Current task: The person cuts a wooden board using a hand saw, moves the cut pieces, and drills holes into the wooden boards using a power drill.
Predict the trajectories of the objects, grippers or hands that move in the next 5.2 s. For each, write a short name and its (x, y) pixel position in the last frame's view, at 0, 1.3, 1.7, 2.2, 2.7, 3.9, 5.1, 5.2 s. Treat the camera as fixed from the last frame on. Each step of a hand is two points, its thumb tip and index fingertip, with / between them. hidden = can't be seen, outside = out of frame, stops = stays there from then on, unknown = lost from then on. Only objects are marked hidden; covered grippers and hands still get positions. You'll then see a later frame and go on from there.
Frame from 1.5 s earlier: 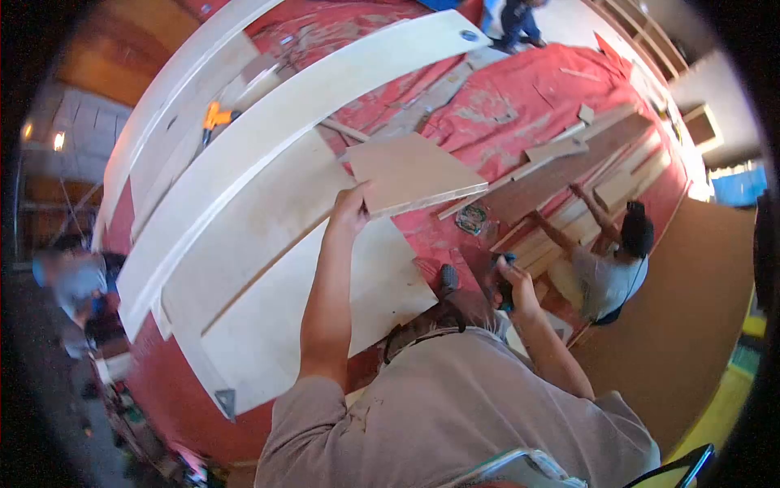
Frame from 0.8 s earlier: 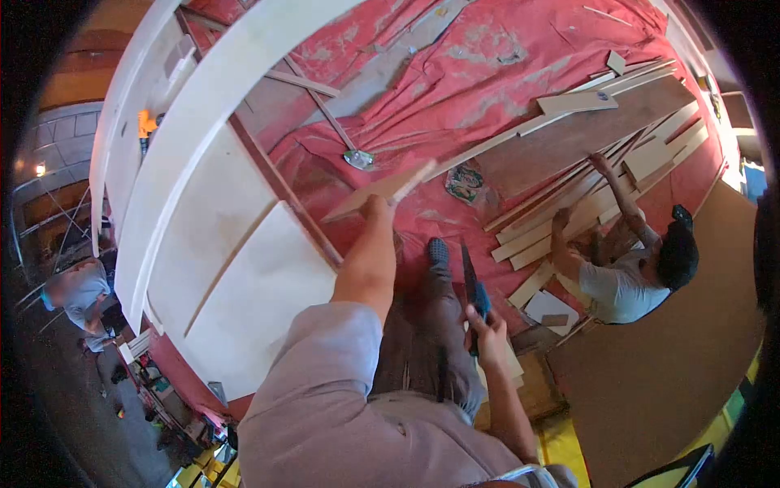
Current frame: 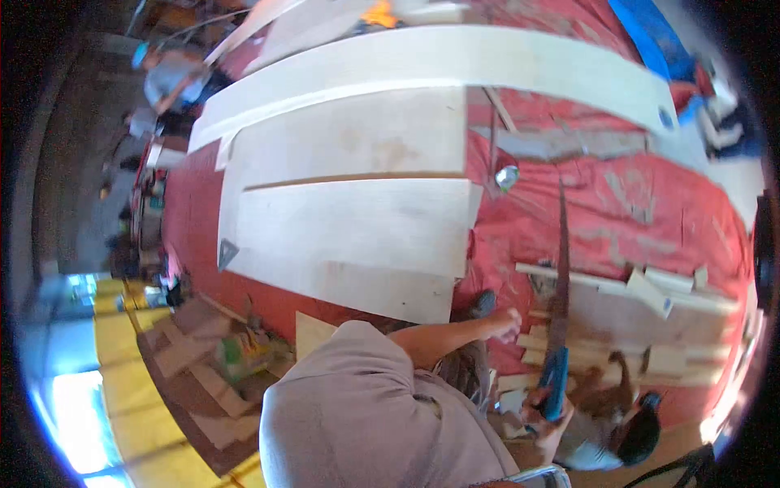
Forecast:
hand saw with blue handle: (559, 320) (337, 276) (347, 242) stops
medium-length plywood board: (353, 223) (353, 223) (353, 223) (355, 189) (347, 183) (359, 176) (368, 165) (368, 165)
left hand: (515, 320)/(514, 324) (296, 272)/(298, 279) (302, 243)/(306, 254) (330, 234)/(336, 241) (349, 192)/(345, 177) (368, 161)/(360, 146) (372, 154)/(364, 132) (373, 154)/(365, 131)
right hand: (527, 412)/(539, 397) (375, 310)/(369, 303) (385, 238)/(388, 228) (460, 165)/(468, 183) (467, 189)/(469, 198) (480, 208)/(481, 204) (476, 194)/(484, 187) (477, 203)/(484, 198)

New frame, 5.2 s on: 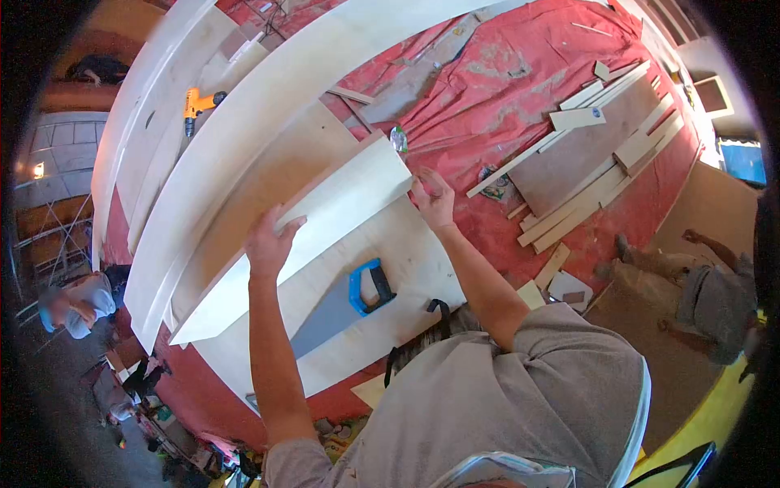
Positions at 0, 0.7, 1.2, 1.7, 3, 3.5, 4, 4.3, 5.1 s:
medium-length plywood board: (296, 232) (290, 263) (307, 296) (298, 313) (370, 224) (359, 229) (326, 227) (307, 217) (247, 172)
left hand: (302, 221)/(278, 209) (318, 243)/(300, 238) (281, 343)/(282, 339) (297, 343)/(295, 338) (377, 272)/(376, 253) (355, 286)/(351, 275) (306, 275)/(308, 263) (290, 260)/(293, 253) (223, 216)/(224, 209)
right hand: (415, 181)/(416, 172) (414, 167)/(414, 181) (433, 188)/(432, 195) (454, 240)/(461, 241) (524, 104)/(514, 115) (507, 131)/(500, 134) (446, 120)/(446, 126) (397, 101)/(401, 106) (331, 59)/(341, 62)

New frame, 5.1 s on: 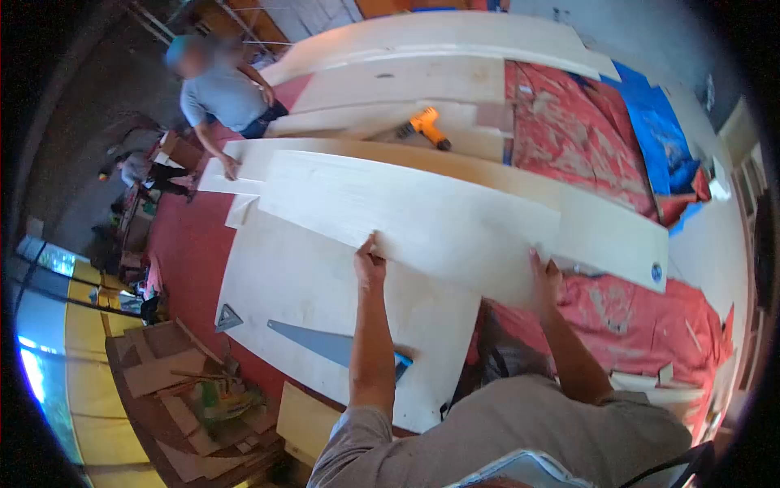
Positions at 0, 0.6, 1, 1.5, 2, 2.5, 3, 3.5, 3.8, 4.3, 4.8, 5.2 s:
medium-length plywood board: (408, 223) (424, 141) (434, 96) (404, 94) (405, 39) stops
left hand: (369, 237)/(374, 234) (408, 161)/(411, 161) (412, 106)/(417, 109) (415, 210)/(421, 209) (383, 124)/(366, 116) (258, 263)/(228, 243) unknown
right hand: (530, 252)/(532, 253) (541, 166)/(538, 174) (515, 99)/(517, 104) (489, 87)/(493, 93) (476, 89)/(469, 75) (472, 141)/(475, 133) unknown

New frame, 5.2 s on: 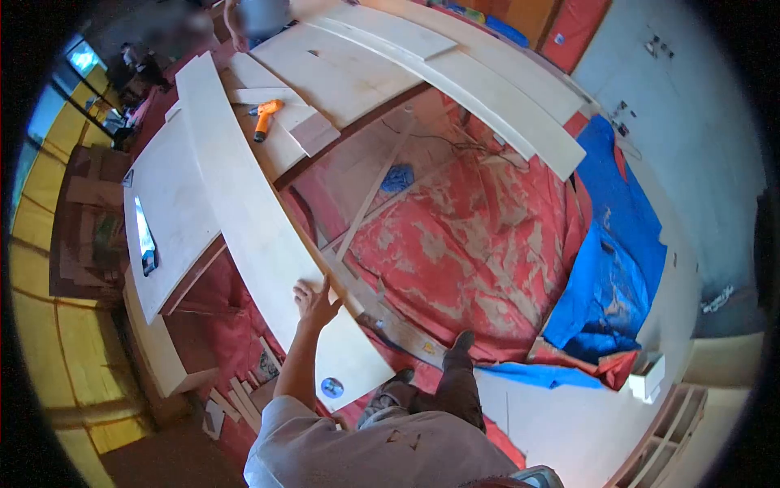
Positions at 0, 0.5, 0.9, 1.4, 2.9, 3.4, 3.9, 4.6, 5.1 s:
orange power drill: (266, 116) (266, 116) (266, 116) (267, 112) (357, 51) (358, 63) (350, 67) (339, 62) (332, 65)
left hand: (342, 300)/(327, 274) (340, 293)/(326, 276) (298, 184)/(294, 186) (270, 128)/(260, 131) outside (287, 118)/(281, 122) (301, 137)/(295, 146) (297, 131)/(296, 128) (293, 127)/(296, 130)
right hand: (505, 414)/(499, 418) (566, 282)/(567, 283) (493, 241)/(495, 239) (479, 193)/(478, 199) (350, 59)/(353, 62) (353, 73)/(357, 75) (348, 77)/(352, 80) (340, 73)/(344, 74) (333, 76)/(338, 75)

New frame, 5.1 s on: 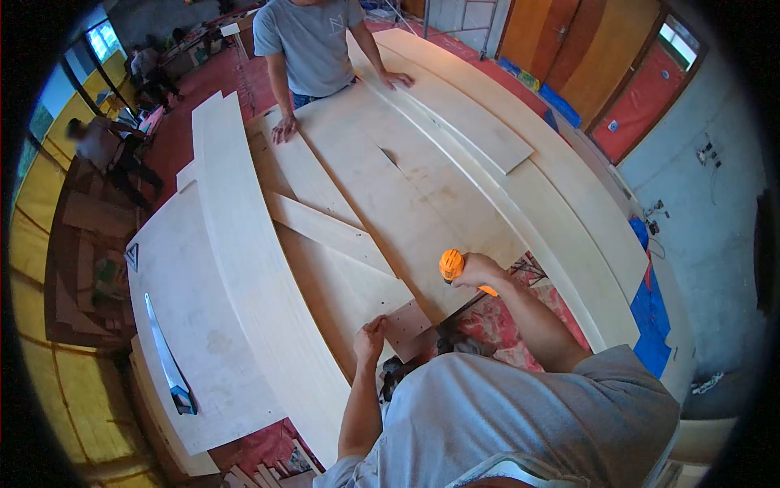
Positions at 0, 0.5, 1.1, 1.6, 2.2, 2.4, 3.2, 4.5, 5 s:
orange power drill: (459, 268) (457, 265) (461, 266) (468, 265) (476, 268) (476, 268) (473, 268) (437, 299) (410, 293)
right hand: (458, 287)/(461, 279) (455, 284)/(460, 277) (458, 284)/(461, 278) (464, 279)/(466, 274) (471, 279)/(471, 276) (470, 281)/(470, 277) (467, 282)/(470, 278) (428, 308)/(434, 304) (404, 303)/(410, 302)

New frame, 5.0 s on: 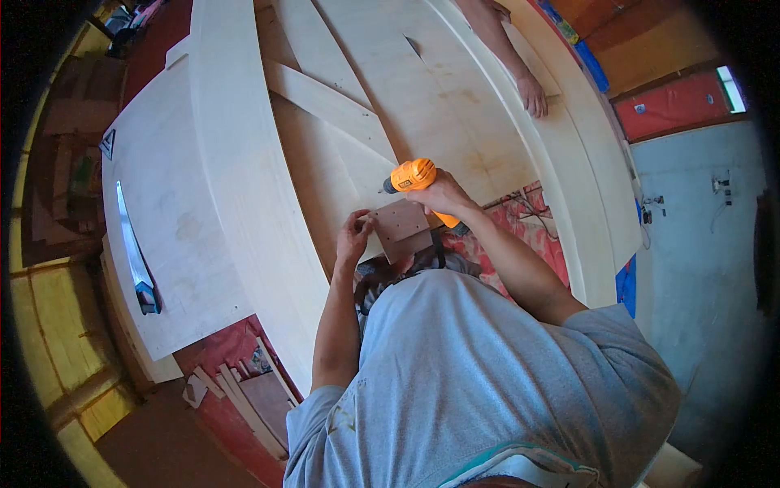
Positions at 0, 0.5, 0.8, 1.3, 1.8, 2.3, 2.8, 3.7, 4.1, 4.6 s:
orange power drill: (418, 184) (404, 182) (404, 182) (403, 182) (403, 179) (403, 173) (396, 172) (358, 52) (348, 49) (350, 43)
left hand: (371, 221)/(368, 212) (373, 219)/(368, 213) (373, 219)/(369, 214) (372, 219)/(370, 214) (379, 199)/(375, 190) (381, 195)/(378, 191) stops
right hand: (410, 194)/(415, 195) (400, 191)/(407, 191) (400, 193)/(405, 195) (397, 194)/(400, 193) (397, 195)/(400, 193) (396, 190)/(404, 189) (395, 189)/(396, 173) (350, 61)/(355, 63) (342, 59)/(346, 58) (342, 56)/(346, 54)

